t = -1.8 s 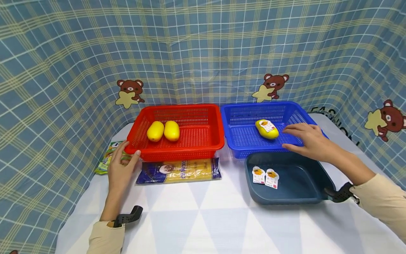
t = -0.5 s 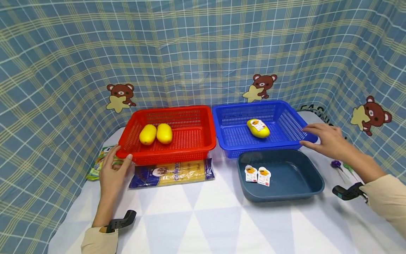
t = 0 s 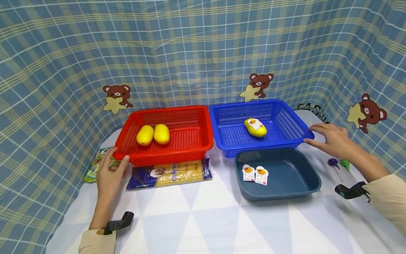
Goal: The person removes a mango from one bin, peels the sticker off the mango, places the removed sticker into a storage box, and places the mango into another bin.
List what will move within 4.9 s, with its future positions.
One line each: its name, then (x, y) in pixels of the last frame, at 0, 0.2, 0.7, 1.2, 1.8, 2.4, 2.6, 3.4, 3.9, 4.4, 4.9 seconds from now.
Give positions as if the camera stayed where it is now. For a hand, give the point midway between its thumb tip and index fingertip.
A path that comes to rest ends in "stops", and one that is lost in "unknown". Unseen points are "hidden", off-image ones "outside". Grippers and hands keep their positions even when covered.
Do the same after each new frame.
yellow mango: (256, 128) (256, 128) (256, 128) (256, 128) (256, 128) (256, 128) (256, 128) (256, 129) (258, 128) (257, 118) (249, 119)
white fruit label sticker: (255, 124) (255, 124) (255, 124) (255, 124) (255, 124) (255, 124) (255, 124) (256, 125) (260, 124) (257, 114) (248, 115)
left hand: (118, 151) (118, 152) (135, 141) (191, 125) (229, 110) (243, 107) (248, 111) (254, 124) (261, 125) (258, 116) (250, 117)

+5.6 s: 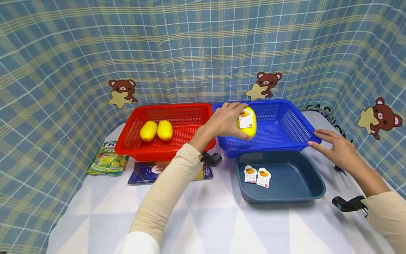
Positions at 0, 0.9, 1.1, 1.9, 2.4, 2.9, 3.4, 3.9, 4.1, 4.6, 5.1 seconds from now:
yellow mango: (247, 122) (228, 138) (225, 142) (209, 164) (203, 178) (199, 187) (200, 193) stops
white fruit label sticker: (246, 119) (228, 135) (225, 139) (208, 162) (202, 176) (199, 185) (199, 191) stops
left hand: (248, 121) (231, 136) (228, 141) (213, 164) (206, 177) (202, 186) (202, 192) stops
right hand: (310, 138) (311, 138) (312, 138) (311, 138) (311, 138) (311, 138) (311, 138) (311, 137) (310, 137) (281, 146) (240, 172)

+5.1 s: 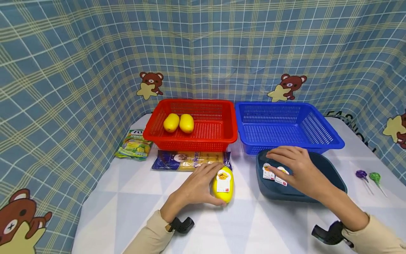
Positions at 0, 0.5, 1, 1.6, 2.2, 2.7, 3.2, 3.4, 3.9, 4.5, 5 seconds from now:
white fruit label sticker: (223, 182) (223, 181) (222, 179) (253, 163) (292, 162) (296, 170) (296, 174) stops
right hand: (266, 165) (233, 187) (225, 186) (256, 164) (294, 161) (296, 167) (297, 179) (298, 179) (291, 171) (267, 170) (242, 179)

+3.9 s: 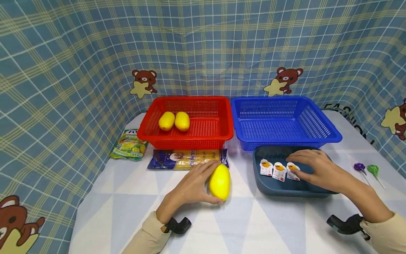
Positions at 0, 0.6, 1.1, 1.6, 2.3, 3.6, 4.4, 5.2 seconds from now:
yellow mango: (219, 182) (220, 183) (220, 182) (220, 182) (218, 182) (219, 182) (222, 172) (214, 139)
left hand: (219, 182) (219, 182) (219, 182) (219, 182) (217, 182) (173, 135) (146, 131) (145, 132)
right hand: (288, 168) (263, 168) (238, 177) (223, 181) (216, 183) (218, 184) (221, 174) (214, 141)

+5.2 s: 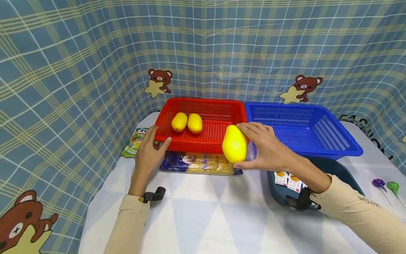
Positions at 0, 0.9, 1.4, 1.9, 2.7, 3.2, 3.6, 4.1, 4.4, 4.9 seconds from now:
yellow mango: (235, 145) (217, 105) (209, 102) (207, 111) (208, 123) stops
right hand: (234, 146) (215, 104) (207, 102) (205, 110) (206, 123) (205, 122) (205, 114) (213, 113) (222, 117) (237, 126)

